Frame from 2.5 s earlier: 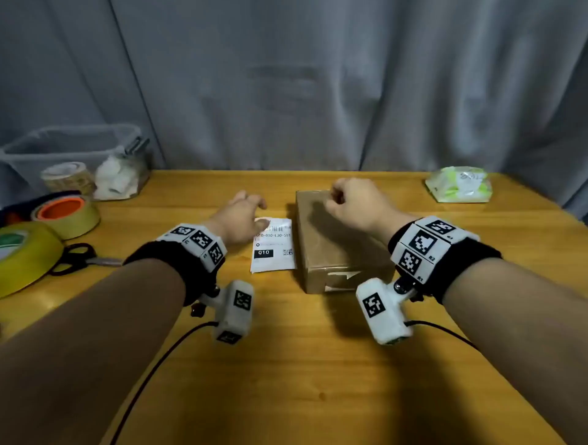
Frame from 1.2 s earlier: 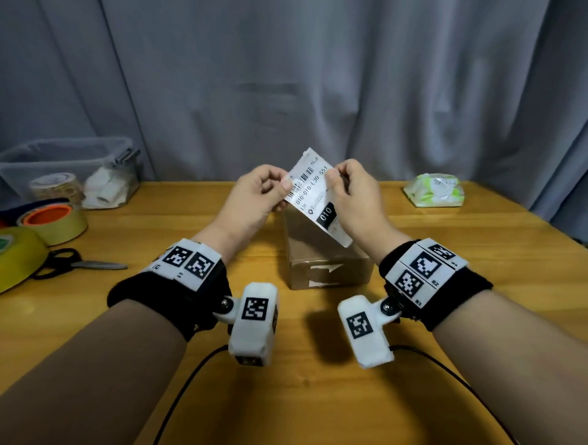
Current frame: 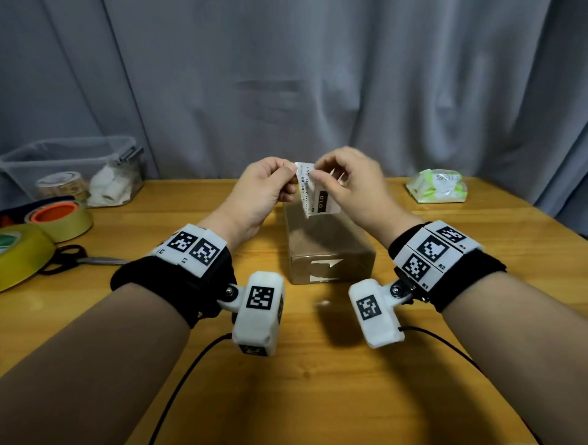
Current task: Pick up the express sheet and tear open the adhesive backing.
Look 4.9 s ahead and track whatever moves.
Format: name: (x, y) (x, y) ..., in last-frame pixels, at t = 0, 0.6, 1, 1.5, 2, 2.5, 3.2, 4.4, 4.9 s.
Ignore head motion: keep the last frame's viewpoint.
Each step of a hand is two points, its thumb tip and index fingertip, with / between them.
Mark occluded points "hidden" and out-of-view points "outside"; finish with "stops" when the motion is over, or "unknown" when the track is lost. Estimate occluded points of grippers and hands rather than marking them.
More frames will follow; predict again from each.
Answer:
white printed express label: (315, 191) (304, 194) (304, 193) (306, 185) (310, 195) (311, 182) (304, 186) (306, 181) (317, 174)
left hand: (294, 167)/(300, 174) (300, 173)/(307, 178) (303, 176)/(308, 179) (298, 186)/(301, 188) (295, 188)/(299, 190) (313, 187)/(313, 197) (308, 188)/(296, 172) (311, 191)/(305, 192) (316, 188)/(304, 169)
right hand: (314, 171)/(315, 169) (306, 176)/(300, 174) (308, 177)/(301, 178) (305, 181)/(301, 190) (328, 175)/(321, 182) (318, 176)/(315, 183) (308, 189)/(305, 193) (317, 183)/(311, 191) (319, 184)/(317, 180)

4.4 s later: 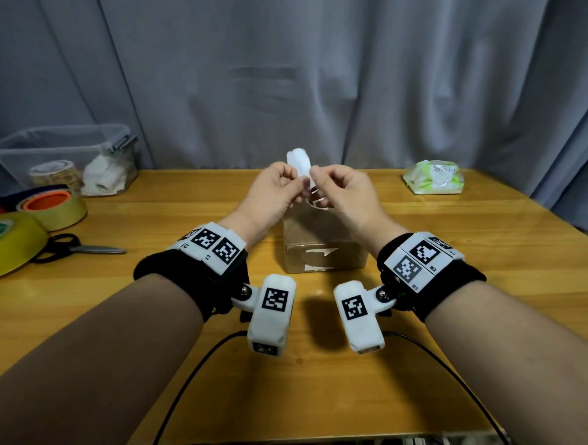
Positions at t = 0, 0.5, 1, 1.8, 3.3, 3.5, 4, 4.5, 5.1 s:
white printed express label: (300, 169) (312, 162) (305, 168) (312, 169) (319, 155) (317, 150) (323, 149) (316, 157) (309, 161)
white backing paper: hidden hidden hidden hidden (292, 152) (289, 150) (290, 151) (279, 161) hidden
left hand: (306, 179)/(300, 180) (311, 176)/(299, 157) (284, 174)/(271, 157) (306, 165)/(303, 161) (318, 164)/(291, 149) (317, 159)/(290, 147) (294, 164)/(267, 147) (276, 171)/(251, 156) (293, 177)/(266, 122)
right hand: (311, 170)/(306, 179) (315, 172)/(312, 168) (316, 177)/(313, 174) (317, 151)/(314, 150) (336, 139)/(326, 149) (318, 153)/(319, 148) (329, 152)/(335, 138) (326, 152)/(329, 139) (324, 167)/(312, 146)

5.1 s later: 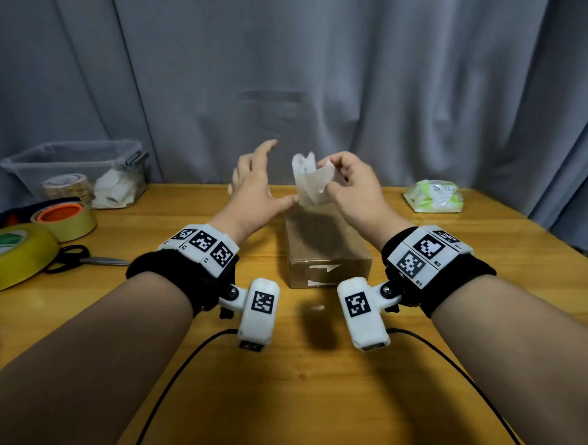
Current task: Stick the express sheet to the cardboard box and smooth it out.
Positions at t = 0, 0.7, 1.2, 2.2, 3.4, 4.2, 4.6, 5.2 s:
white printed express label: (314, 181) (315, 187) (318, 194) (326, 185) (341, 175) (336, 192) (326, 191) (343, 183)
white backing paper: hidden hidden hidden (293, 183) (288, 173) (279, 197) (268, 197) (258, 180)
left hand: (298, 196)/(274, 144) (313, 192)/(314, 158) (307, 177)/(297, 180) (281, 184)/(274, 190) (286, 183)/(255, 154) (267, 202)/(239, 183) (252, 202)/(229, 186) (258, 189)/(256, 184)
right hand: (328, 186)/(317, 167) (333, 188)/(331, 188) (320, 183)/(326, 185) (348, 166)/(349, 178) (364, 163)/(369, 181) (361, 170)/(365, 184) (354, 167)/(355, 181) (363, 160)/(359, 175)

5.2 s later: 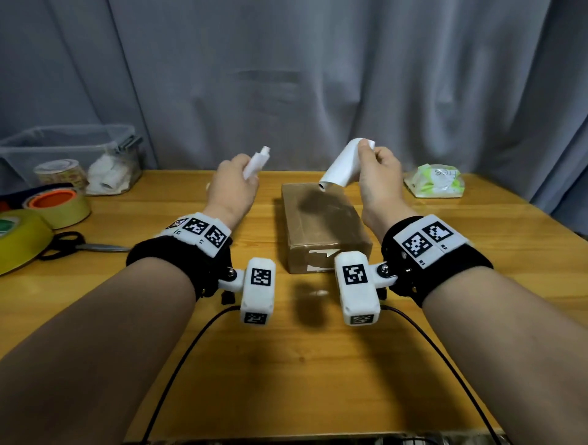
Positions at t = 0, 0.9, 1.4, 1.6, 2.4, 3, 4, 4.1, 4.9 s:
white printed express label: (344, 165) (327, 179) (333, 176) (327, 170) (320, 200) (316, 199) (323, 201) (321, 204) (322, 207)
left hand: (255, 172)/(253, 167) (316, 200)/(306, 167) (317, 173)/(317, 173) (314, 175)/(312, 177) (307, 194)/(306, 193) (306, 194)/(302, 194) (305, 205)/(280, 181) (318, 209)/(291, 182) (328, 227)/(304, 178)
right hand: (364, 141)/(360, 156) (345, 150)/(333, 168) (353, 149)/(341, 169) (322, 184)/(326, 191) (325, 222)/(322, 220) (321, 221)/(319, 218) (342, 197)/(344, 206) (334, 197)/(334, 207) (352, 198)/(345, 204)

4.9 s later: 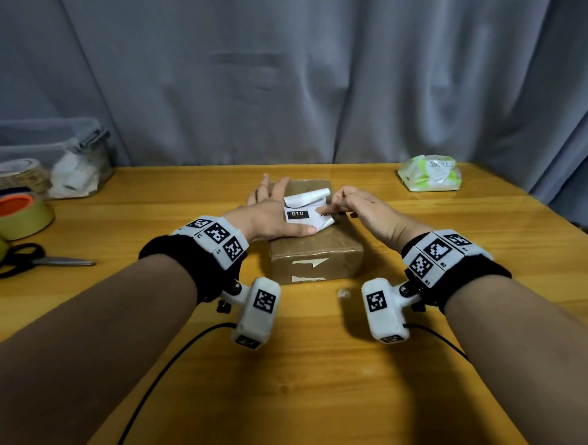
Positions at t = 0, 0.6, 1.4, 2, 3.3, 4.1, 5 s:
left hand: (315, 232)/(289, 176) (311, 214)/(273, 169) (309, 223)/(276, 180) (300, 219)/(271, 184) (303, 223)/(301, 217) (308, 224)/(295, 186) (274, 193)/(271, 180)
right hand: (340, 199)/(333, 207) (316, 203)/(340, 201) (325, 230)/(348, 215) (304, 229)/(340, 201) (312, 222)/(304, 211) (291, 196)/(296, 185) (274, 197)/(289, 184)

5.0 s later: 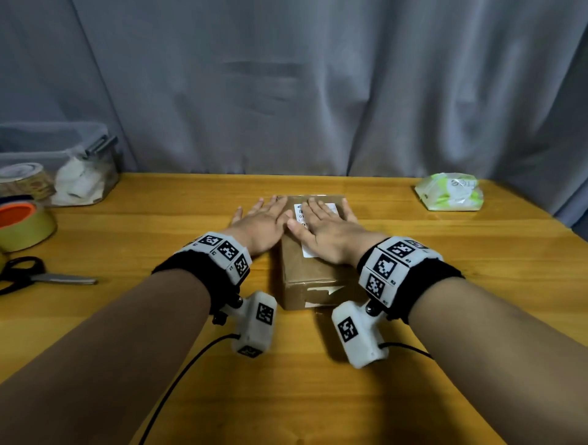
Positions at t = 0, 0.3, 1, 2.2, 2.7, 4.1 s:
white printed express label: (312, 228) (315, 230) (322, 230) (325, 231) (320, 231) (319, 230)
left hand: (288, 211)/(285, 196) (282, 211)/(287, 196) (315, 221)/(309, 203) (319, 236)/(307, 217) (316, 257)/(308, 225) (325, 239)/(299, 203)
right hand: (289, 219)/(304, 202) (279, 215)/(291, 201) (327, 216)/(327, 203) (338, 230)/(335, 213) (325, 250)/(326, 225) (326, 222)/(328, 203)

